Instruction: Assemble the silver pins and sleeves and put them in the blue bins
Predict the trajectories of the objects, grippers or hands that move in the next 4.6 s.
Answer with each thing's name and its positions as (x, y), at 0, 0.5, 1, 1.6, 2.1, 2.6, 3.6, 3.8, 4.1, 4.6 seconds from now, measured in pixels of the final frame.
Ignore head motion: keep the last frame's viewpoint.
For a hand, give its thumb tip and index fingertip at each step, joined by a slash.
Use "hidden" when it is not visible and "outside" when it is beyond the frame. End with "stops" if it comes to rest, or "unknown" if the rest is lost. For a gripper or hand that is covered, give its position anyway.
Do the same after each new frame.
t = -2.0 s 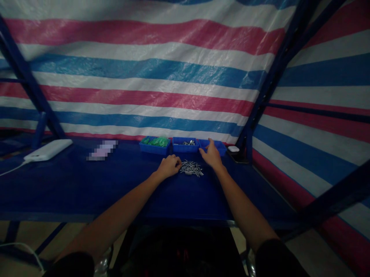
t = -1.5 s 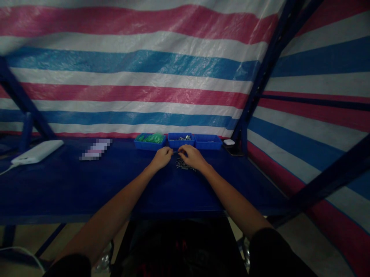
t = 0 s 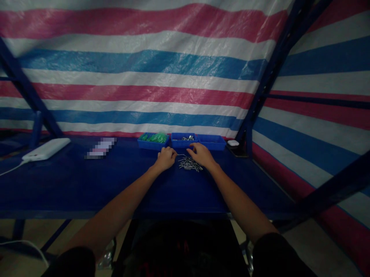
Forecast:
silver pin with sleeve: (180, 155) (182, 148) (182, 146) hidden hidden hidden hidden hidden hidden hidden
silver pin with sleeve: hidden hidden hidden hidden hidden hidden (179, 157) (179, 153) (181, 149) (183, 145)
right hand: (188, 150)/(189, 146) (185, 149)/(185, 152) (188, 145)/(188, 148) (186, 150)/(187, 149) (184, 152)/(184, 152) (184, 150)/(184, 150) (184, 155)/(184, 153) (183, 156)/(182, 155) (184, 149)/(184, 153) (189, 143)/(188, 145)

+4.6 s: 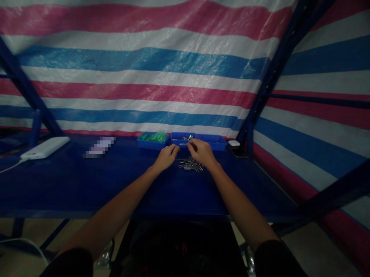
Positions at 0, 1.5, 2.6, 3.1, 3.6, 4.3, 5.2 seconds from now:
left hand: (178, 149)/(179, 152) (180, 149)/(181, 148) (177, 160)/(176, 159) (170, 151)/(171, 152) (179, 150)/(181, 148) (179, 151)/(183, 150) (177, 151)/(179, 154)
right hand: (189, 143)/(188, 145) (187, 148)/(187, 152) (190, 146)/(194, 150) (182, 150)/(184, 151) (184, 150)/(183, 153) (181, 150)/(181, 157) (180, 149)/(183, 157)

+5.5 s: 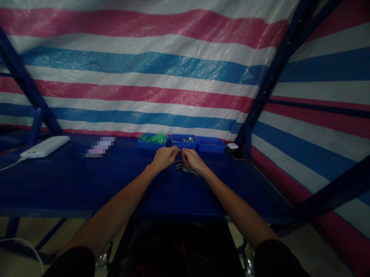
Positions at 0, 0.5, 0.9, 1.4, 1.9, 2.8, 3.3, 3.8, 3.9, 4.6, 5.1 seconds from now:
silver pin with sleeve: (180, 150) (182, 149) (182, 150) (181, 148) (183, 143) (192, 140) hidden hidden hidden hidden hidden
silver pin with sleeve: hidden hidden hidden hidden hidden hidden (178, 160) (182, 152) (184, 151) (201, 136) hidden
left hand: (179, 151)/(178, 155) (180, 150)/(182, 150) (179, 150)/(181, 150) (177, 149)/(178, 153) (180, 149)/(177, 149) (179, 150)/(180, 153) (173, 158)/(174, 161) (179, 151)/(180, 151) (180, 152)/(181, 152) (178, 158)/(180, 156) (175, 152)/(175, 155)
right hand: (182, 148)/(184, 156) (183, 148)/(185, 155) (183, 149)/(184, 156) (185, 149)/(185, 155) (190, 143)/(190, 153) (200, 139)/(198, 142) (197, 145)/(199, 141) (186, 152)/(186, 156) (187, 150)/(188, 157) (202, 138)/(205, 139) (184, 156)/(184, 152)

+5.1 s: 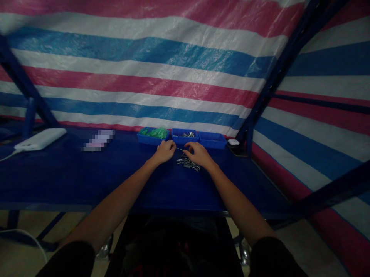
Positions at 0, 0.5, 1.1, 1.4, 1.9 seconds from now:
silver pin with sleeve: (180, 149) (181, 146) (181, 145) (188, 137) hidden
left hand: (175, 147)/(175, 151) (177, 142)/(177, 148) (177, 142)/(178, 148) (181, 145)/(180, 150) (181, 155)/(180, 157)
right hand: (184, 151)/(184, 148) (186, 148)/(185, 148) (184, 148)/(183, 146) (195, 137)/(193, 136) (195, 143)/(194, 142)

